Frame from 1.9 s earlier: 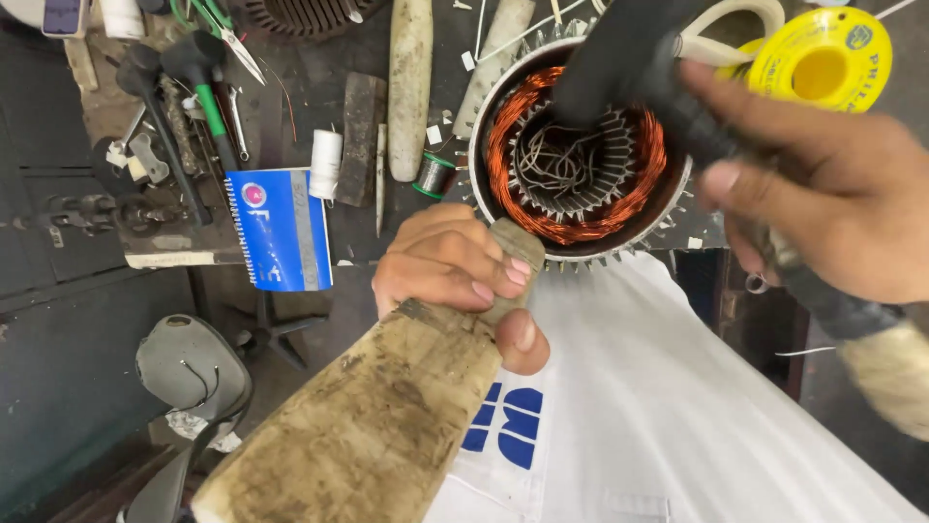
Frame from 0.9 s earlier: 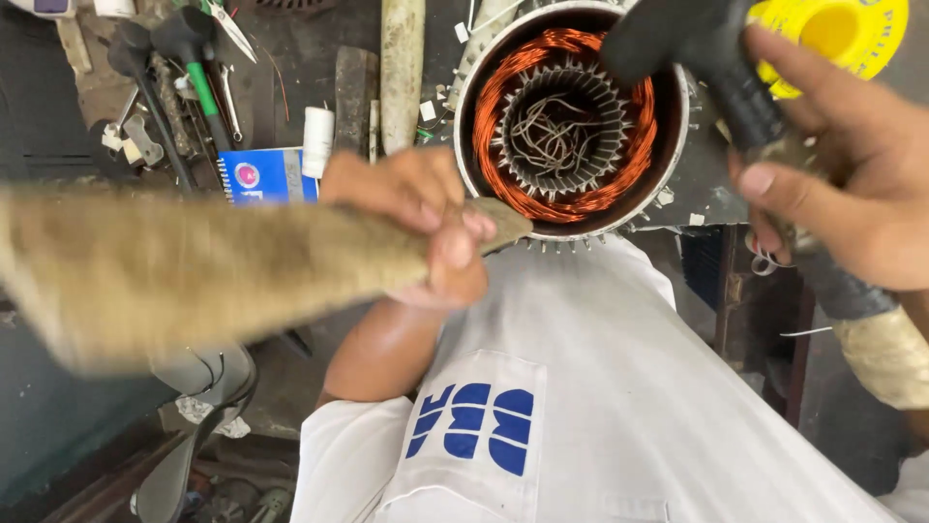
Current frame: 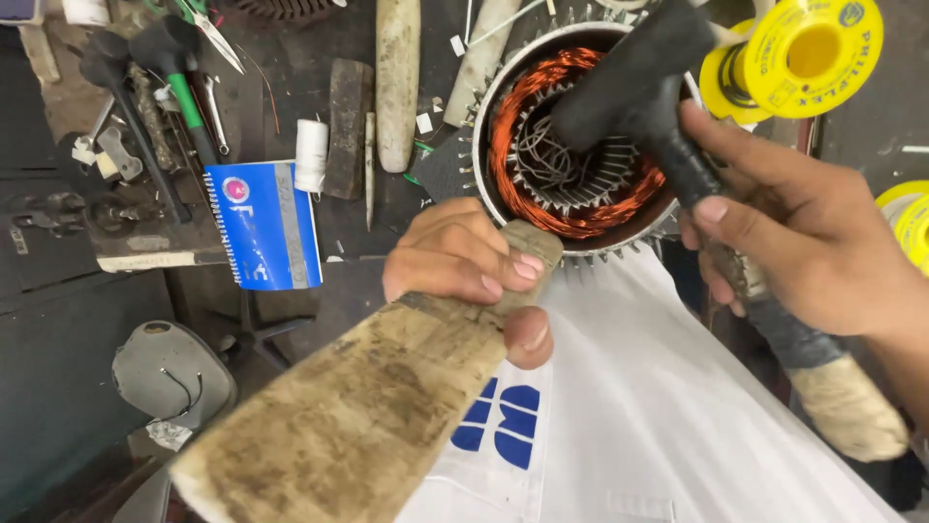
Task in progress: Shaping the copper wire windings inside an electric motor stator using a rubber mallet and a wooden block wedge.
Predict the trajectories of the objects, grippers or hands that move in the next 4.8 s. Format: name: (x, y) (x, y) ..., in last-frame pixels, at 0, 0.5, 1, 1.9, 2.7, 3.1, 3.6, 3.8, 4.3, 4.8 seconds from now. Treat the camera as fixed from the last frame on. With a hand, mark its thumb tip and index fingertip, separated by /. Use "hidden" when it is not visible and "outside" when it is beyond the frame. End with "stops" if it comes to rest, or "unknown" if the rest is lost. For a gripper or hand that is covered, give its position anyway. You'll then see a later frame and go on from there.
black rubber mallet with taped handle: (711, 211) (705, 269) (844, 247) (764, 178) (731, 240) (746, 175) (728, 121) (723, 151) (822, 195) (709, 250)
flat wooden wedge: (385, 385) (341, 331) (306, 249) (420, 414) (399, 393) (349, 336) (341, 279) (345, 323) (377, 312) (417, 399)
motor stator with copper windings: (585, 141) (585, 141) (585, 141) (585, 141) (585, 141) (585, 141) (581, 166) (580, 178) (566, 208) (566, 208)
left hand: (554, 317)/(507, 285) (513, 273)/(466, 267) (474, 228)/(432, 230) (558, 327)/(502, 323) (532, 319)/(483, 320) (488, 303)/(448, 293) (497, 285)/(459, 280) (507, 318)/(462, 280) (529, 303)/(483, 297) (544, 322)/(489, 316)
right hand: (698, 235)/(668, 133) (687, 258)/(640, 174) (849, 250)/(831, 129) (743, 198)/(713, 98) (707, 219)/(654, 138) (745, 199)/(717, 96) (676, 242)/(662, 152) (649, 269)/(655, 180) (791, 229)/(833, 85) (689, 255)/(645, 155)

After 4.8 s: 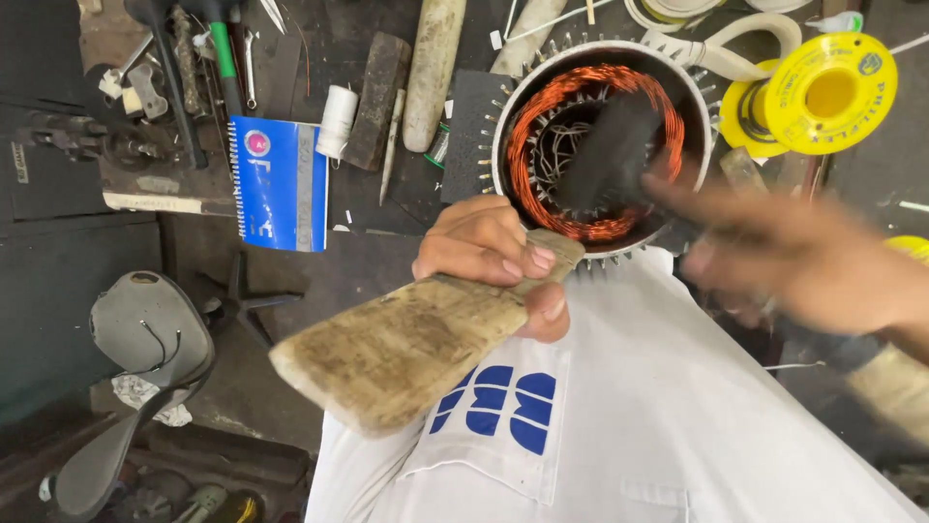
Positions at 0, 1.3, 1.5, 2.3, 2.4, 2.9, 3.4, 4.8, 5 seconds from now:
black rubber mallet with taped handle: (718, 247) (746, 244) (700, 270) (685, 275) (697, 269) (737, 255) (710, 255) (773, 196) (741, 229)
flat wooden wedge: (428, 327) (397, 322) (403, 316) (365, 279) (362, 238) (377, 242) (416, 390) (354, 259) (368, 275)
left hand: (562, 270)/(510, 258) (549, 271)/(493, 269) (548, 268)/(497, 268) (513, 244)/(459, 248) (505, 240)/(460, 240) (546, 271)/(504, 268) (547, 295)/(491, 301) (508, 261)/(463, 240) (505, 263)/(446, 267)
right hand: (698, 250)/(670, 149) (727, 256)/(708, 146) (685, 278)/(635, 189) (669, 274)/(632, 184) (689, 278)/(658, 176) (728, 268)/(712, 159) (686, 255)/(630, 175) (743, 215)/(799, 90) (725, 242)/(735, 114)

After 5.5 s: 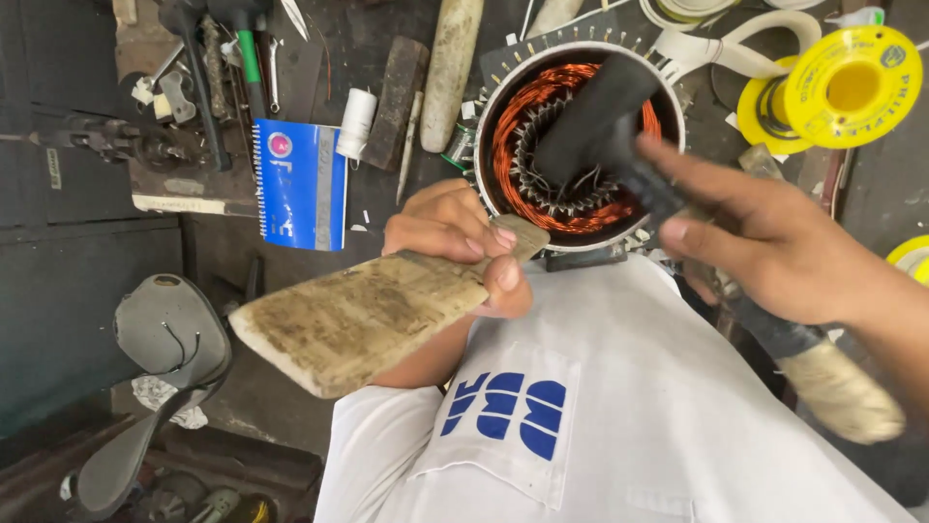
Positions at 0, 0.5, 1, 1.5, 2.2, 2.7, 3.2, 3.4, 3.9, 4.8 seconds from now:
black rubber mallet with taped handle: (690, 232) (670, 265) (747, 206) (692, 241) (682, 244) (732, 204) (706, 188) (689, 232) (689, 238) (716, 105)
flat wooden wedge: (385, 308) (364, 245) (365, 208) (378, 287) (347, 226) (384, 310) (402, 339) (403, 338) (390, 305) (447, 190)
left hand: (512, 249)/(470, 248) (495, 224)/(469, 221) (513, 212)/(464, 212) (517, 224)/(476, 232) (486, 214)/(452, 211) (536, 243)/(476, 238) (531, 247)/(473, 255) (527, 240)/(477, 249) (520, 240)/(467, 244) (457, 248)/(445, 178)
right hand: (678, 235)/(648, 141) (654, 264)/(617, 170) (735, 217)/(721, 101) (667, 247)/(617, 169) (657, 229)/(614, 152) (725, 216)/(682, 115) (688, 186)/(639, 105) (678, 233)/(610, 163) (673, 228)/(626, 149) (669, 202)/(659, 126)

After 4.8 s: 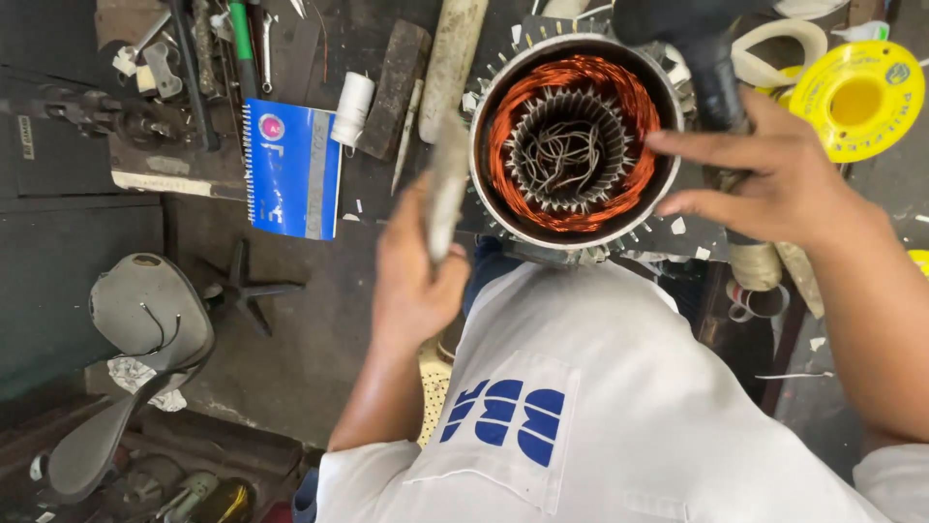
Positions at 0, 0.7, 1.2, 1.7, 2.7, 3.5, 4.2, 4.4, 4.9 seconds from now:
black rubber mallet with taped handle: (723, 116) (728, 181) (766, 199) (683, 225) (669, 244) (682, 229) (777, 124) (801, 125) (743, 140)
flat wooden wedge: (446, 189) (308, 109) (338, 16) (271, 210) (319, 125) (370, 246) (314, 121) (339, 153) (437, 357)
motor stator with copper windings: (575, 142) (567, 111) stops
left hand: (453, 249)/(444, 176) (380, 176)/(375, 135) (387, 27)/outside (430, 228)/(386, 163) (448, 164)/(406, 124) (526, 234)/(450, 200) (506, 149)/(416, 117) (558, 168)/(460, 126) (550, 272)/(480, 278)
right hand: (669, 211)/(664, 135) (709, 224)/(791, 120) (753, 225)/(836, 105) (691, 229)/(665, 130) (651, 242)/(617, 155) (687, 205)/(647, 115) (761, 130)/(726, 14) (792, 127)/(761, 7) (735, 147)/(687, 52)

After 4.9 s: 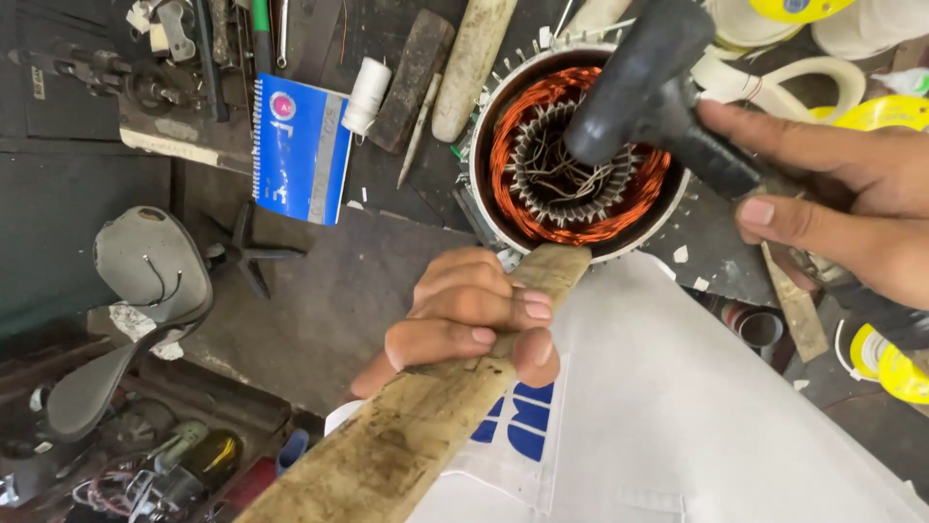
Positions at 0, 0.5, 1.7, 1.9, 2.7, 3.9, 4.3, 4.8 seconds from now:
black rubber mallet with taped handle: (762, 203) (726, 184) (729, 86) (738, 98) (823, 199) (712, 242) (762, 242) (813, 229)
flat wooden wedge: (421, 414) (407, 399) (342, 263) (325, 206) (357, 259) (332, 202) (502, 64) (447, 49)
motor stator with copper windings: (579, 154) (579, 154) (583, 154) (585, 151) (624, 132) stops
left hand: (542, 341)/(473, 334) (538, 318)/(472, 315) (456, 228)/(411, 240) (449, 177)/(405, 212) (520, 194)/(411, 219) (500, 199)/(446, 193) (572, 126)/(524, 79) (609, 109)/(528, 107)
right hand: (753, 211)/(720, 101) (697, 219)/(624, 134) (702, 93)/(710, 6) (698, 119)/(726, 39) (789, 198)/(793, 96) (701, 222)/(653, 137) (756, 216)/(738, 117) (803, 200)/(798, 91)

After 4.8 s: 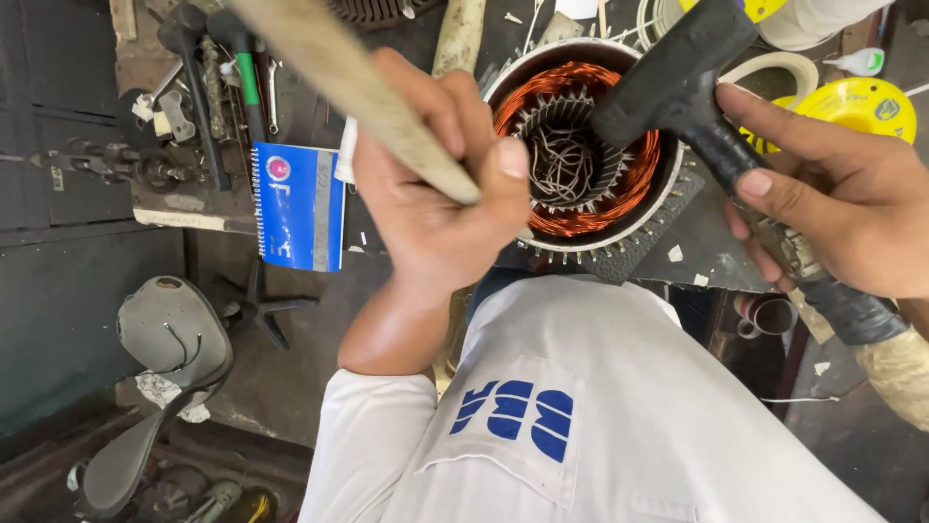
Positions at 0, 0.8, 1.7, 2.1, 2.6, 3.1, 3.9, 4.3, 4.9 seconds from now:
black rubber mallet with taped handle: (769, 211) (701, 243) (729, 201) (748, 224) (764, 175) (708, 253) (710, 267) (763, 255) (688, 273)
flat wooden wedge: (380, 109) (342, 320) (370, 122) (385, 156) (342, 304) (345, 255) (462, 136) (357, 276) (406, 252)
left hand: (525, 138)/(460, 145) (490, 215)/(450, 246) (478, 156)/(456, 169) (487, 166)/(440, 162) (496, 234)/(450, 242) (486, 217)/(445, 216) (571, 142)/(514, 144) (535, 232)/(473, 234) (554, 218)/(487, 204)
right hand: (754, 185)/(729, 88) (673, 239)/(611, 170) (718, 180)/(704, 81) (742, 196)/(738, 98) (739, 160)/(736, 83) (673, 220)/(633, 142) (696, 239)/(684, 146) (764, 227)/(759, 129) (665, 242)/(638, 162)

